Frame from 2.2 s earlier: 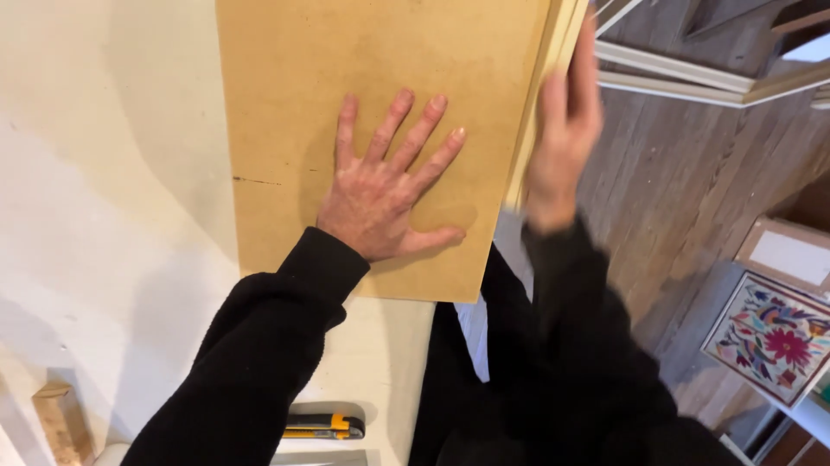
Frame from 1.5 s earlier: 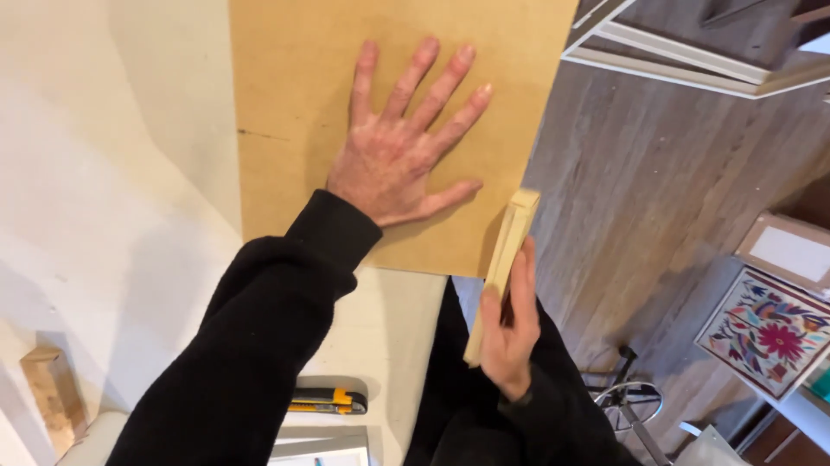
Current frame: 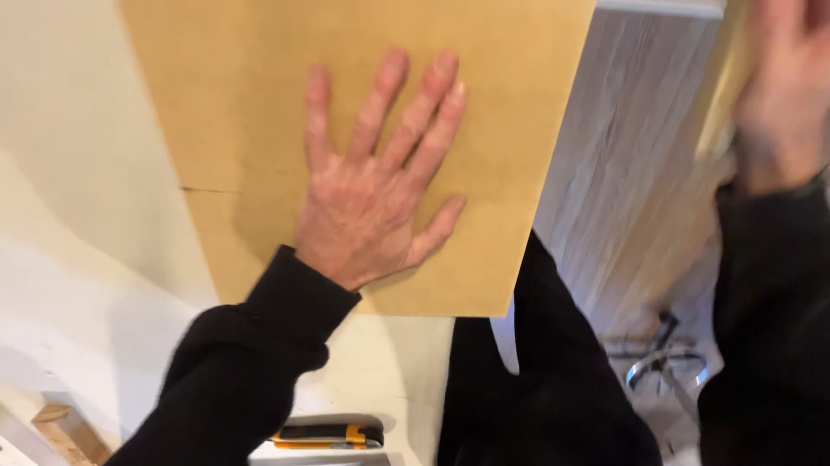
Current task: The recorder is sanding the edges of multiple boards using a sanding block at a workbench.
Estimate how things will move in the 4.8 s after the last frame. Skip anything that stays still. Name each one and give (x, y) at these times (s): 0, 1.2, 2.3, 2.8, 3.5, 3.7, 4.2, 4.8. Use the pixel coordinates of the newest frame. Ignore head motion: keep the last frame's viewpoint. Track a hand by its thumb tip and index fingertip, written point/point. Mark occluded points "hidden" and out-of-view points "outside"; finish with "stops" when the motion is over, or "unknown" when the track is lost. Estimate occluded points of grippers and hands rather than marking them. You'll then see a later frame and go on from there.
tan board with white reverse side: (357, 45) (379, 115) (362, 114) (358, 124) (350, 113) (354, 112) (363, 112) (366, 106)
long wooden sanding block: (729, 45) (569, 213) outside (591, 110) outside (525, 225) (506, 320) (628, 135)
left hand: (460, 204)/(456, 89) (480, 251)/(487, 142) (469, 258)/(474, 152) (467, 256)/(472, 150) (463, 258)/(469, 157) (456, 248)/(462, 150) (436, 216)/(446, 125) (460, 211)/(459, 106)
right hand: (718, 67)/(751, 3) (570, 206)/(600, 140) outside (596, 90)/outside (595, 13)/outside (513, 247)/(550, 185) (492, 326)/(515, 277) (632, 148)/(656, 104)

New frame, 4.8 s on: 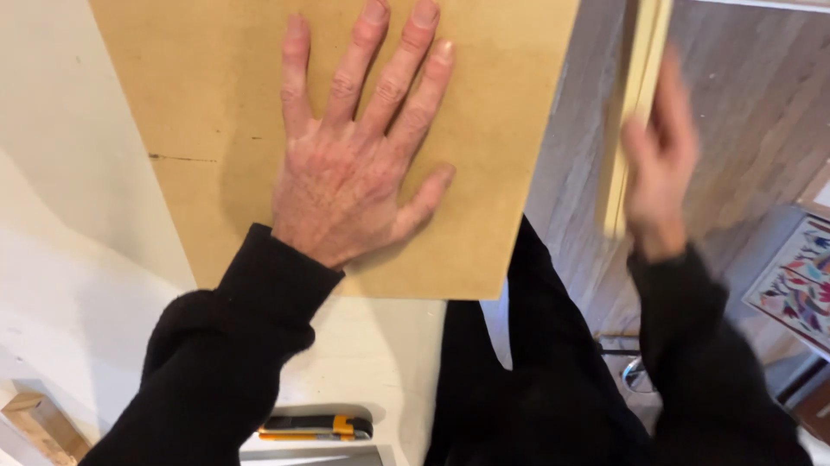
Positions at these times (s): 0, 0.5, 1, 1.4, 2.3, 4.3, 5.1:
tan board with white reverse side: (340, 39) (360, 10) (325, 8) (273, 112) (393, 100) outside hidden
long wooden sanding block: (635, 104) (624, 261) (658, 266) (680, 255) (801, 288) hidden hidden
left hand: (446, 174)/(448, 45) (471, 190)/(466, 49) (503, 122)/outside outside (430, 259)/(420, 181) outside unknown
right hand: (639, 117)/(669, 70) (623, 266)/(641, 232) (655, 261)/(671, 226) (681, 244)/(697, 209) outside/(815, 229) outside unknown

